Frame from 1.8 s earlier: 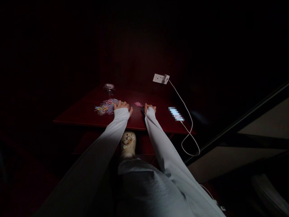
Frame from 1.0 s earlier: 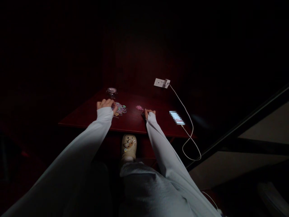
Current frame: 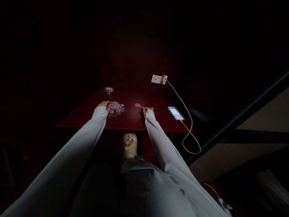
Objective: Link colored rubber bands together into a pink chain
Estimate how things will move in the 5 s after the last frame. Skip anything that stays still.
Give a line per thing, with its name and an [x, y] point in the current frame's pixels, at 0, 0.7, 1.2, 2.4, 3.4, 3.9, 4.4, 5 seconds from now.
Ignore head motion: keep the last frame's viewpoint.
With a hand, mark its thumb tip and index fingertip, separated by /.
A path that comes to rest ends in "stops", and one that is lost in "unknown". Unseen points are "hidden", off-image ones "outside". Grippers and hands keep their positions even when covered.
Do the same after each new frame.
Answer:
left hand: [112, 107]/[111, 106] [106, 105]/[106, 104] [103, 104]/[104, 104] [113, 106]/[112, 105] [115, 109]/[115, 109] [115, 110]/[115, 110] [115, 109]/[115, 110] [115, 107]/[115, 108]

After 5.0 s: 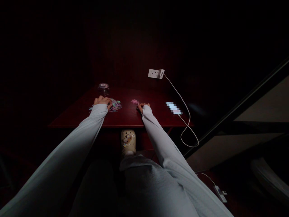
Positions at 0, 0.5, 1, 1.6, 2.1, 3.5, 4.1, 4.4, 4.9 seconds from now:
light green rubber band: hidden hidden hidden hidden hidden hidden hidden [116, 109] [121, 113]
left hand: [111, 104]/[111, 105] [110, 102]/[109, 102] [108, 100]/[108, 101] [110, 103]/[111, 103] [112, 107]/[111, 107] [107, 101]/[106, 102] [105, 100]/[104, 101] [106, 100]/[106, 101] [107, 101]/[107, 102]

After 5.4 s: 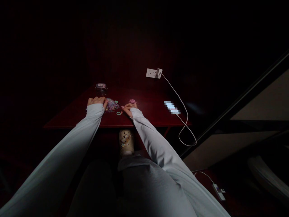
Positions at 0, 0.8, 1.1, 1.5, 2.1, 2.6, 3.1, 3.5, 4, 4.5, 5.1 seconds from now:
left hand: [106, 101]/[105, 103] [111, 101]/[110, 104] [120, 104]/[120, 106] [125, 104]/[125, 107] stops
right hand: [119, 107]/[119, 113] [116, 111]/[116, 110] [124, 102]/[123, 108] [126, 104]/[124, 109] stops

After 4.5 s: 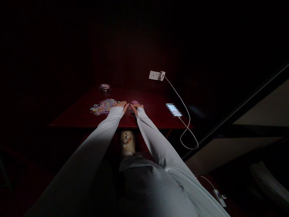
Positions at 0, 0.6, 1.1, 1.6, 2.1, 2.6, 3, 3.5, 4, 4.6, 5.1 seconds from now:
right hand: [129, 104]/[128, 109] [129, 104]/[127, 109] [129, 103]/[127, 109] [129, 104]/[128, 110] [129, 104]/[128, 110] [130, 105]/[129, 110] [129, 105]/[129, 110] [130, 104]/[130, 109] [134, 104]/[133, 109] [136, 103]/[134, 108] [130, 104]/[128, 109]

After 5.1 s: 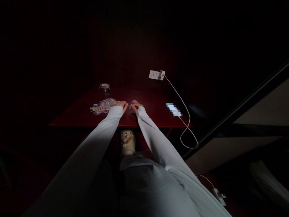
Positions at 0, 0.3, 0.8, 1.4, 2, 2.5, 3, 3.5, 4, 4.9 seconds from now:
right hand: [129, 104]/[128, 109] [130, 101]/[128, 107] [130, 104]/[129, 107] [130, 107]/[130, 108] [131, 108]/[131, 108] stops

